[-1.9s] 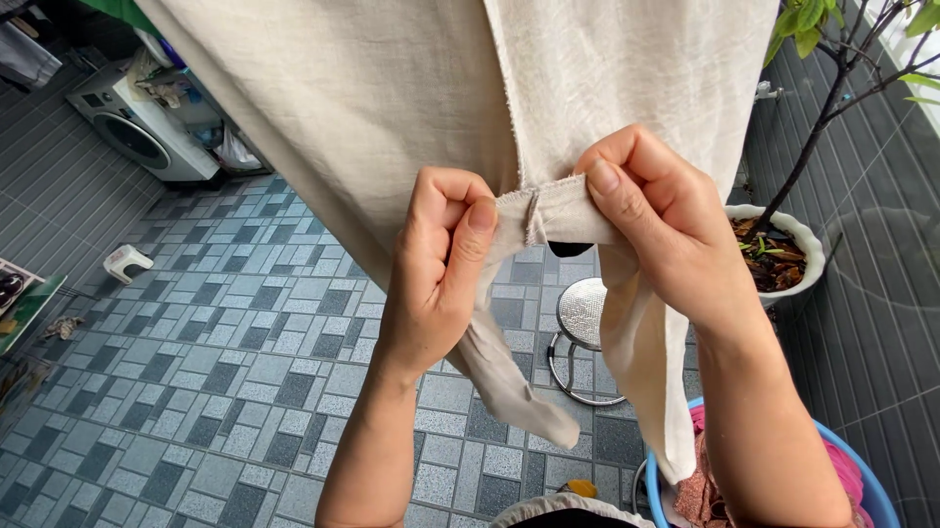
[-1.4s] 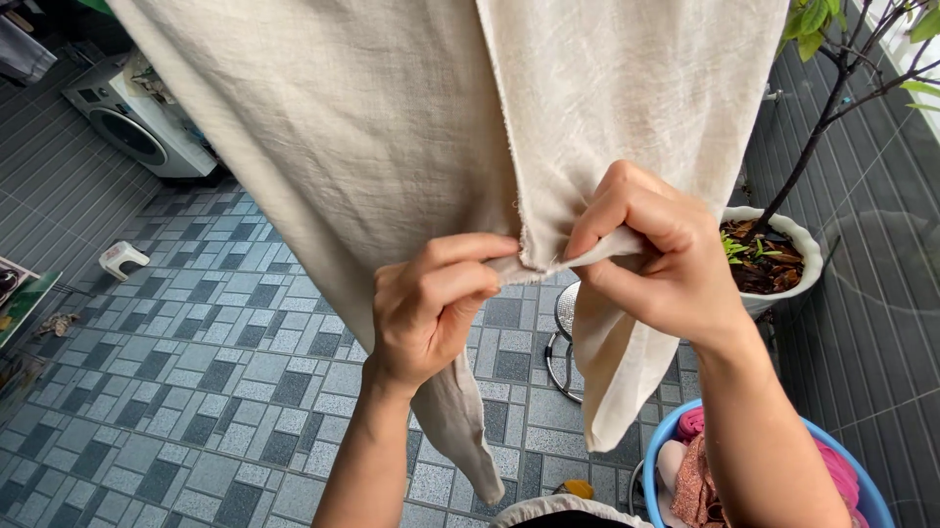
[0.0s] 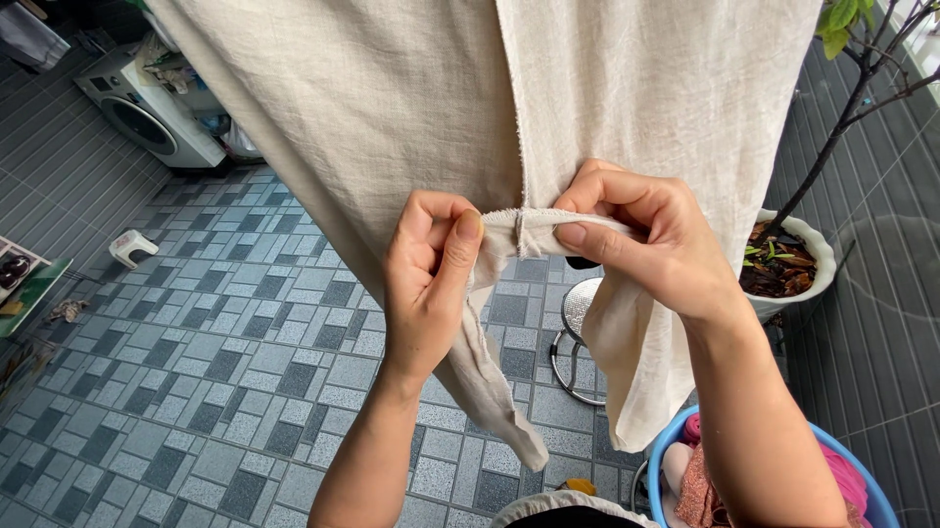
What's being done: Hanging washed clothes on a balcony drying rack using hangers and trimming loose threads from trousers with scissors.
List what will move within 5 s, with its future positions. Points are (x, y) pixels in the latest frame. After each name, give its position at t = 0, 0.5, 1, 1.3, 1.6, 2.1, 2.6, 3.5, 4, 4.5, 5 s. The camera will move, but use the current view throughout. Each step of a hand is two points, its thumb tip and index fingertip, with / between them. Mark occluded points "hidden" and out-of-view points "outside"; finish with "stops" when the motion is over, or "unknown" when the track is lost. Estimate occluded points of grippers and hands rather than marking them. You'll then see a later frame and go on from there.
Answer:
beige trousers: (492, 132) (491, 131) (491, 139) (499, 142) (493, 137) (476, 139) (477, 140) (508, 144) (510, 144) (523, 145) (515, 150)
left hand: (470, 221)/(472, 221) (470, 228)/(471, 230) (509, 266)/(499, 261) (562, 302)/(559, 283) (534, 247)/(521, 216) (477, 230)/(480, 220) (498, 251)/(484, 239) (515, 243)/(528, 222) (490, 211)/(523, 181) (519, 230)/(541, 214) (546, 244)/(570, 228)
right hand: (568, 230)/(563, 236) (563, 243)/(562, 237) (569, 259)/(588, 243) (575, 257)/(591, 245) (569, 252)/(565, 240) (573, 245)/(575, 235) (525, 269)/(550, 218) (583, 179)/(583, 178) (574, 187)/(578, 186) (607, 181)/(612, 180) (574, 219)/(593, 195)

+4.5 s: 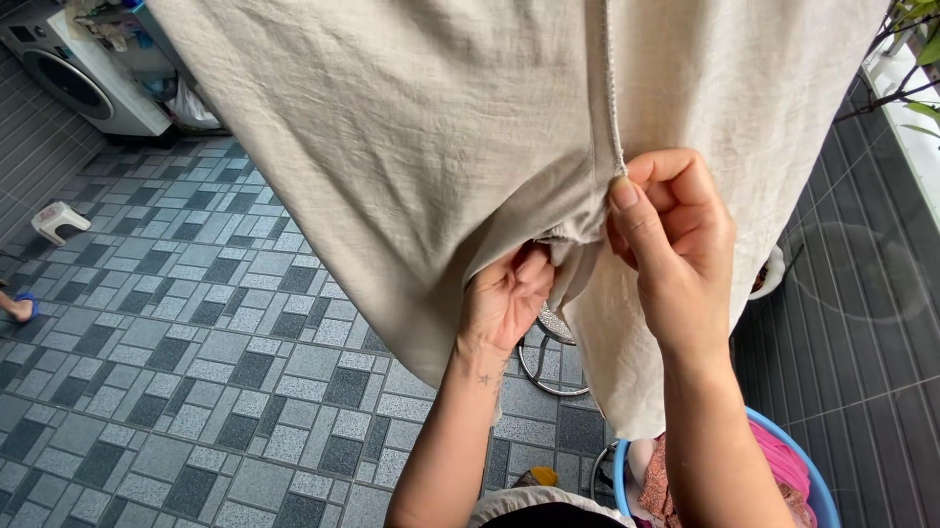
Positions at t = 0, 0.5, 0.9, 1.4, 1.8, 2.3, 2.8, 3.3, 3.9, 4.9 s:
beige trousers: (529, 139) (519, 144) (518, 148) (490, 145) (485, 146) (491, 140) (496, 129) (517, 116) (513, 113) (526, 174)
left hand: (515, 229)/(539, 214) (543, 244)/(568, 229) (536, 249)/(548, 232) (420, 242)/(458, 209) (415, 239)/(446, 221) (459, 236)/(476, 209) (460, 230)/(528, 197) (567, 199)/(594, 194) (437, 235)/(472, 205) (602, 280)/(607, 278)
right hand: (621, 185)/(625, 184) (583, 223)/(603, 198) (594, 234)/(605, 219) (599, 254)/(606, 248) (574, 275)/(577, 276) (555, 293)/(556, 285) (592, 273)/(592, 268) (591, 257)/(591, 223) (728, 205)/(697, 192) (729, 258)/(687, 234)

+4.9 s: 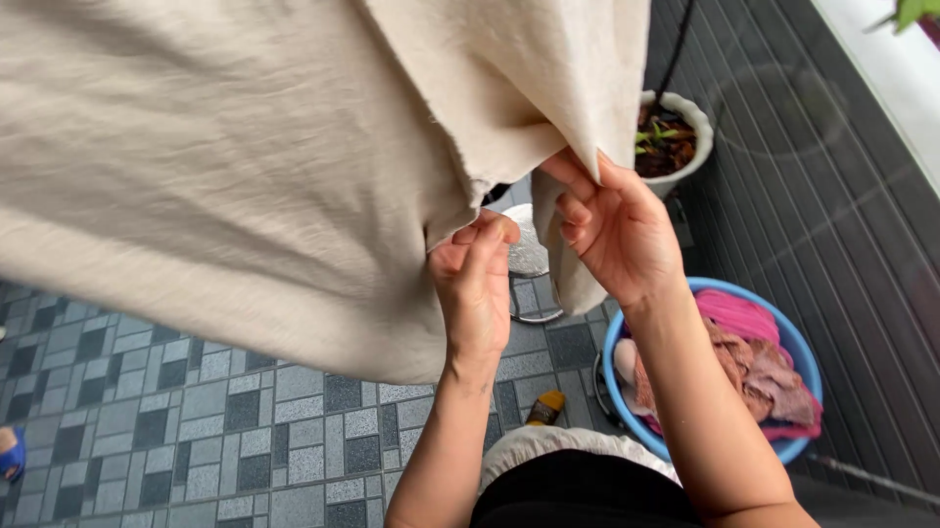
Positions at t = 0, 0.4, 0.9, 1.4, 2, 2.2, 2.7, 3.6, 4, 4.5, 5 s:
beige trousers: (367, 147) (485, 134) (485, 134) (485, 134) (485, 134) (485, 134) (485, 134) (322, 119) (314, 116) (277, 126) (269, 132)
grey-handled scissors: hidden hidden outside outside outside outside (741, 284) (547, 263) (517, 272) (442, 296) (440, 326)
left hand: (495, 226)/(499, 222) (631, 240)/(658, 242) (859, 460)/(869, 479) outside outside (860, 504)/(863, 516) (737, 284)/(743, 286) (410, 170)/(383, 177) (387, 193)/(371, 187) (337, 250)/(308, 258) (352, 274)/(323, 280)
right hand: (611, 156)/(567, 145) (699, 246)/(666, 220) (911, 479)/(912, 466) outside outside outside (729, 356)/(749, 309) (568, 327)/(567, 266) (550, 337)/(541, 274) (514, 371)/(478, 301) (552, 372)/(486, 328)

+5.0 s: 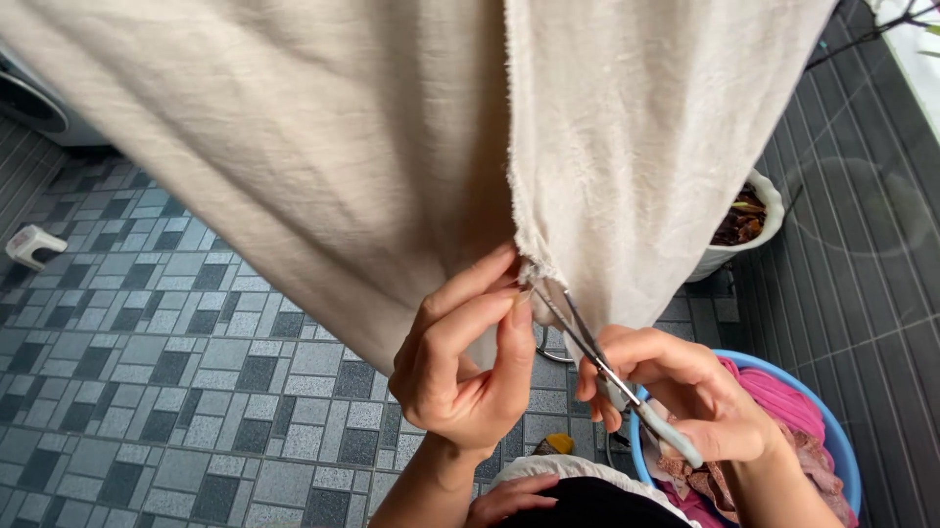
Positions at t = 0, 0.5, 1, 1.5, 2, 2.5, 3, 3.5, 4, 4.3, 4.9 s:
beige trousers: (470, 139) (459, 134) (451, 148) (453, 155) (450, 146) (474, 119) (454, 108) (433, 121) (442, 118) (438, 110) (447, 108)
grey-handled scissors: (602, 367) (600, 356) (643, 349) (546, 331) (545, 325) (640, 231) (625, 230) (608, 311) (541, 336) (521, 314) (516, 289)
left hand: (522, 294)/(501, 295) (533, 315)/(516, 317) (469, 307)/(465, 297) (461, 328)/(465, 320) (454, 333)/(459, 330) (485, 167)/(488, 133) (500, 161)/(509, 149) (464, 208)/(460, 197) (453, 232)/(445, 222) (447, 233)/(437, 229) (457, 238)/(451, 229)
right hand: (682, 437)/(598, 370) (691, 420)/(591, 362) (712, 417)/(621, 350) (629, 390)/(542, 332) (632, 377)/(560, 329) (664, 330)/(612, 240) (661, 333)/(600, 242) (684, 404)/(589, 315) (609, 429)/(543, 334) (585, 410)/(526, 310) (580, 379)/(525, 291)

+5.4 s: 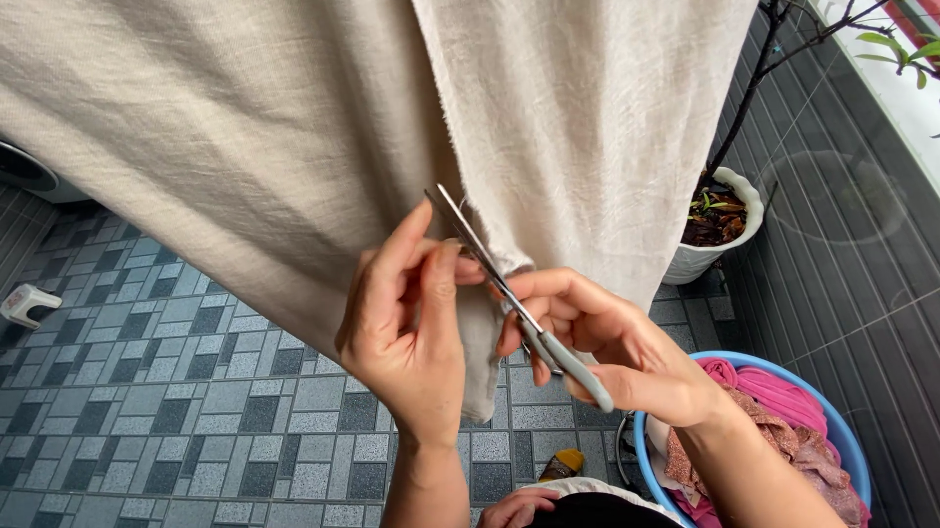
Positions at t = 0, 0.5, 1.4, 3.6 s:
beige trousers: (419, 147) (421, 143) (415, 138) outside
grey-handled scissors: (511, 298) (565, 284) (550, 311) outside
left hand: (441, 247)/(426, 211) (472, 203)/(463, 173) (445, 213)/(441, 203) (887, 481)/(928, 473)
right hand: (575, 385)/(507, 295) (631, 385)/(548, 293) (619, 404)/(544, 318) outside

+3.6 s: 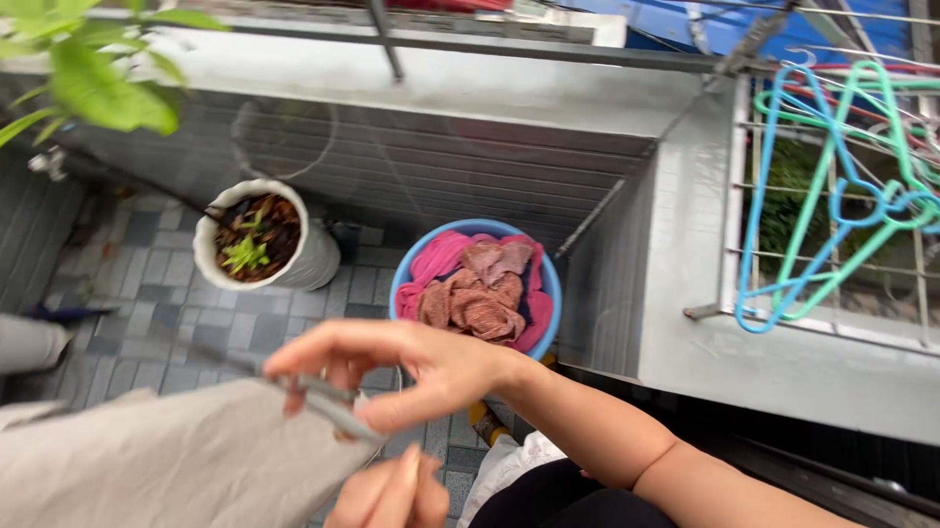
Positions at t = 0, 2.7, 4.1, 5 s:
beige trousers: (162, 462) outside outside outside
grey-handled scissors: (286, 384) (564, 300) outside outside
left hand: (434, 434)/(420, 427) outside outside outside
right hand: (362, 429)/(297, 379) (575, 307)/(525, 277) outside outside

